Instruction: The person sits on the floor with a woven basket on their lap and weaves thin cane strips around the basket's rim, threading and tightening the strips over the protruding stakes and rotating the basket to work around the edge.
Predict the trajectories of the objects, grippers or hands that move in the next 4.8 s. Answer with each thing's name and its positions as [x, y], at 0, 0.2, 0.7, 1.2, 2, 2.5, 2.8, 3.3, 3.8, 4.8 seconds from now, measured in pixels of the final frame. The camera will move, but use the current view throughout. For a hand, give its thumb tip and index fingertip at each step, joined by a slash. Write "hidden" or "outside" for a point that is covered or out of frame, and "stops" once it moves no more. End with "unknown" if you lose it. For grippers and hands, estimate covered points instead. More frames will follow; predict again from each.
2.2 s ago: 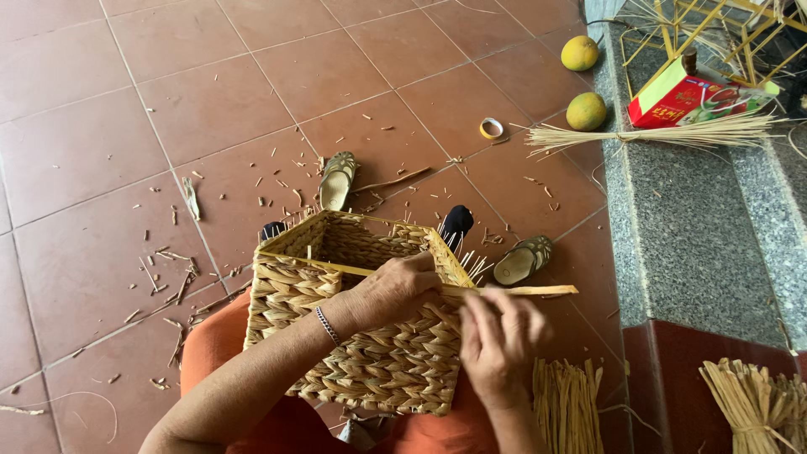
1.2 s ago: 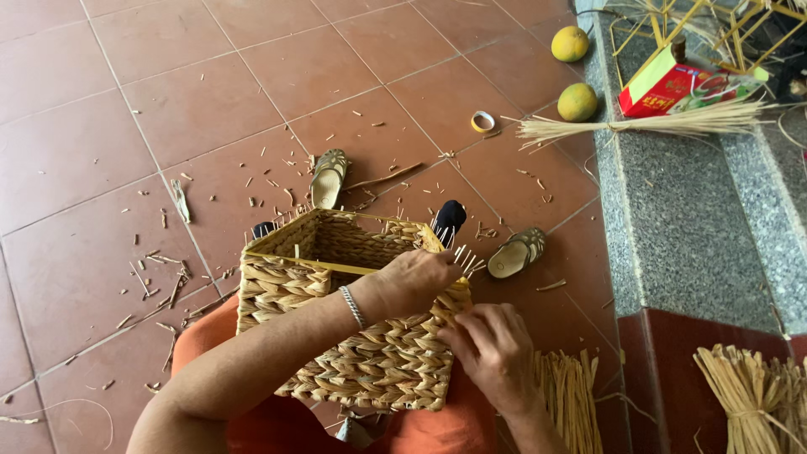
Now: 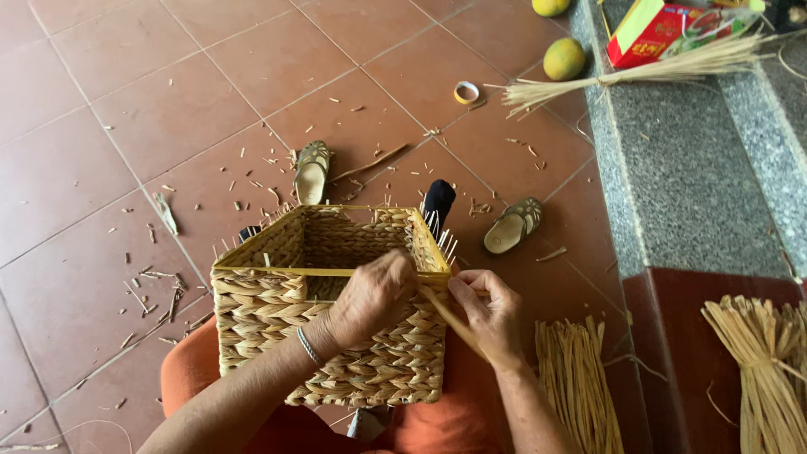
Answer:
woven rectangular basket: [330, 306] [331, 307] [360, 300] [365, 281] [351, 295] [332, 311] stops
short dried weaving strip: [451, 318] [478, 320] [428, 339] [396, 395] [465, 390] [440, 371] [432, 364] [465, 418] [464, 401] hidden
long dried weaving strip: hidden hidden hidden hidden [536, 340] [526, 380] [522, 390] [519, 389] [458, 347] [519, 406]
left hand: [415, 282]/[406, 277] [422, 272]/[415, 269] [391, 309]/[392, 306] [364, 335]/[367, 321] [395, 346]/[412, 329] [404, 369]/[413, 345] [405, 365]/[411, 346] [408, 365]/[415, 346] [421, 326]/[416, 323] [422, 338]/[431, 338]
right hand: [455, 287]/[456, 285] [454, 287]/[457, 286] [432, 319]/[433, 319] [547, 354]/[552, 343] [543, 343]/[541, 336] [436, 352]/[445, 344] [430, 344]/[439, 337] [425, 336]/[437, 339] [441, 381]/[449, 372] [438, 357]/[437, 339]

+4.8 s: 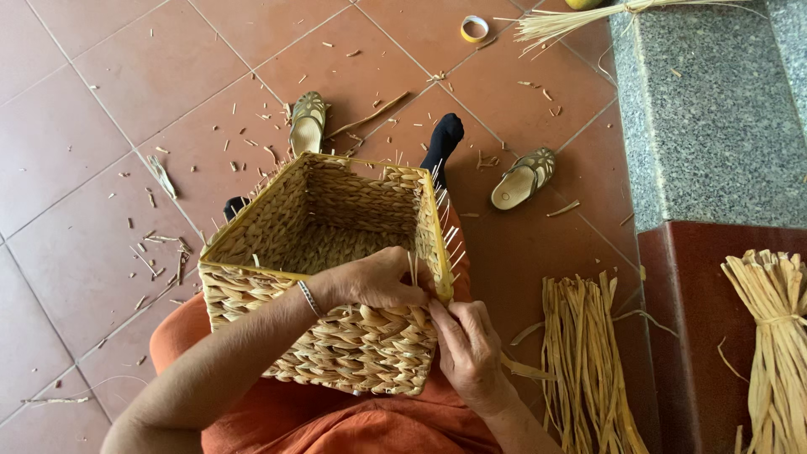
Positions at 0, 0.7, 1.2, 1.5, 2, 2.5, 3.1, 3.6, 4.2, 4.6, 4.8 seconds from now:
woven rectangular basket: [325, 275] [325, 271] [321, 269] [321, 264] [323, 263] [321, 264] [325, 262] [334, 262] [345, 255] [361, 244] [357, 245]
long dried weaving strip: [517, 367] [514, 357] [513, 353] [441, 318] [439, 324] [453, 329] [472, 339] [484, 348] [477, 363] [472, 363] [472, 357]
left hand: [418, 301]/[428, 299] [421, 298]/[429, 297] [416, 223]/[421, 228] [437, 253]/[435, 257] [429, 290]/[430, 289] [430, 284]/[430, 284] [427, 308]/[418, 306] [410, 284]/[415, 270] [412, 305]/[420, 298] [405, 306]/[410, 289] [405, 305]/[415, 287]
right hand: [436, 319]/[433, 302] [423, 320]/[430, 300] [432, 318]/[439, 312] [452, 302]/[447, 286] [451, 300]/[444, 288] [446, 295]/[443, 293] [493, 265]/[490, 275] [511, 288]/[511, 285] [545, 315]/[542, 313] [563, 321]/[565, 301] [567, 303]/[573, 293]

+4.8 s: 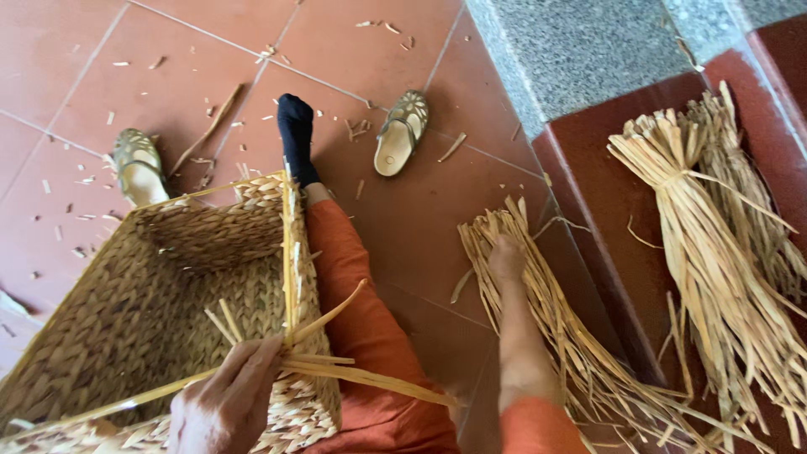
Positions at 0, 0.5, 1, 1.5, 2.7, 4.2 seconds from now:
woven rectangular basket: [177, 328] [141, 371] [140, 378] [142, 377] [115, 381] [234, 298]
short dried weaving strip: [330, 313] [326, 312] [322, 318] [329, 312] [302, 280] hidden
long dried weaving strip: [372, 378] [369, 384] [328, 365] [330, 360] [314, 300] [223, 389]
long dried weaving strip: [507, 246] [391, 305] [399, 394] [342, 361] [326, 283] [222, 334]
left hand: [276, 359]/[276, 336] [276, 347]/[277, 333] [293, 353]/[289, 344] [292, 358]/[301, 338] [233, 313]/[225, 332] [98, 423]/[94, 413]
right hand: [488, 241]/[491, 228] [405, 305]/[406, 291] [318, 332]/[315, 331] [341, 373]/[341, 344] [346, 256]/[339, 268] [319, 225]/[325, 182]

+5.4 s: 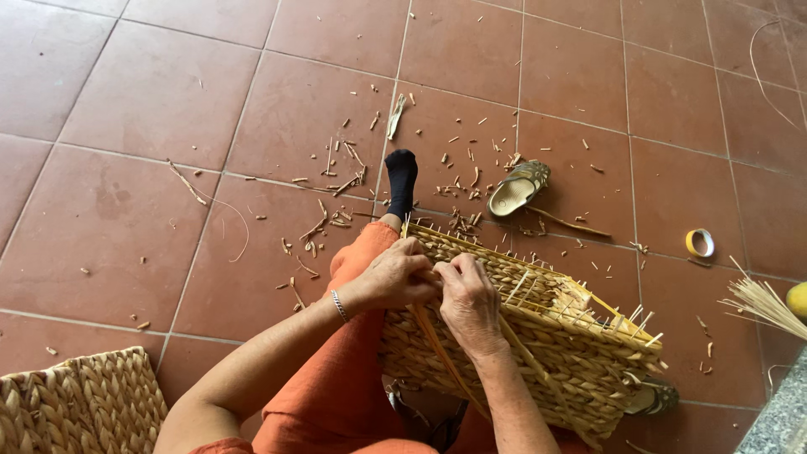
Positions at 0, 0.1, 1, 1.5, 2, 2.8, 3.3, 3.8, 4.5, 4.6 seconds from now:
long dried weaving strip: [439, 349] [437, 345] [431, 338] [427, 287] hidden hidden hidden hidden hidden hidden
long dried weaving strip: [530, 359] [528, 356] [525, 384] [532, 385] [544, 367] [539, 377] [531, 390] [531, 390] hidden hidden
left hand: [427, 286]/[426, 275] [428, 279]/[428, 272] [434, 269]/[433, 253] [432, 270]/[435, 258] [440, 265]/[442, 267] [435, 290]/[448, 277] [446, 266]/[442, 258] [439, 287]/[448, 272] [466, 292]/[468, 274] [456, 289]/[469, 273]
right hand: [448, 274]/[439, 270] [449, 274]/[441, 268] [446, 292]/[450, 291] [441, 298]/[446, 284] [461, 286]/[471, 285] [455, 284]/[470, 285] [454, 292]/[462, 302] [461, 308]/[477, 304] [481, 285]/[488, 286] [480, 286]/[488, 288]

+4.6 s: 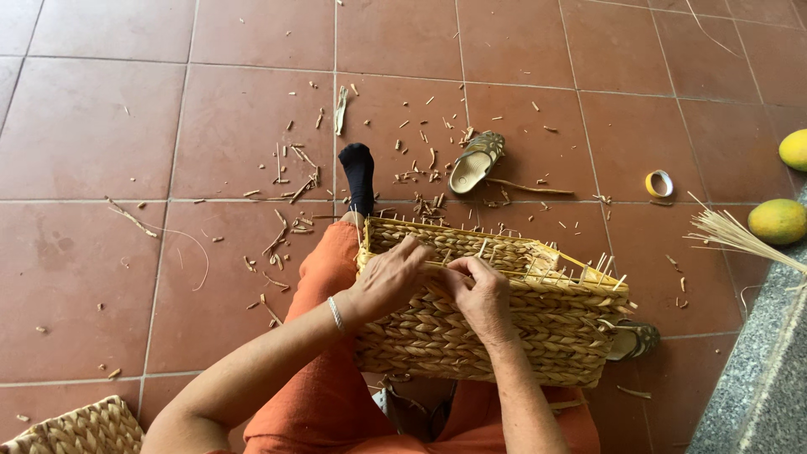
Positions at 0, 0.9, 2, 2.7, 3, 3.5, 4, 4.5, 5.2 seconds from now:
long dried weaving strip: hidden [464, 283] [579, 366] [577, 357] [550, 348] [566, 354] [589, 337] [594, 342] [592, 365]
left hand: [420, 276]/[429, 258] [420, 254]/[421, 251] [431, 271]/[444, 261] [423, 282]/[431, 273] [434, 253]/[433, 246] [455, 269]/[450, 267] [450, 295]/[453, 278] [458, 276]/[454, 265] [450, 251]/[454, 244]
right hand: [443, 269]/[451, 269] [494, 300]/[510, 317] [461, 271]/[470, 272] [456, 268]/[473, 272] [461, 285]/[469, 292] [471, 288]/[472, 282] [468, 273]/[470, 264] [474, 269]/[478, 263] [474, 282]/[479, 286]

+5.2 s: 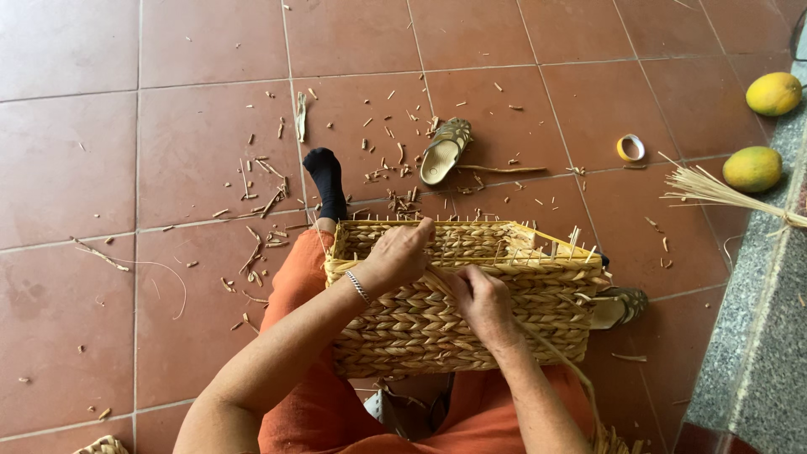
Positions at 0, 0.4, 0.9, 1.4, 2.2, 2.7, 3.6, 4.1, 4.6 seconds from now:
woven rectangular basket: [460, 299] [460, 300] [457, 301] [456, 301] [461, 301] [463, 296] [421, 292] [403, 281] [405, 276]
long dried weaving strip: [549, 346] [460, 293] [462, 288] [483, 294] [478, 297] [513, 358] [513, 358] [551, 389] [519, 379]
left hand: [421, 245]/[424, 238] [430, 267]/[424, 261] [444, 282]/[436, 270] [435, 277]/[436, 255] [432, 255]/[430, 260] [356, 239]/[356, 215] [303, 239]/[296, 226] [370, 256]/[370, 249] [366, 235]/[368, 229]
right hand: [447, 274]/[453, 277] [457, 282]/[460, 277] [460, 259]/[465, 258] [469, 255]/[474, 258] [475, 278]/[486, 285] [568, 305]/[585, 306] [537, 339]/[552, 354] [562, 367]/[567, 364] outside/[609, 453]

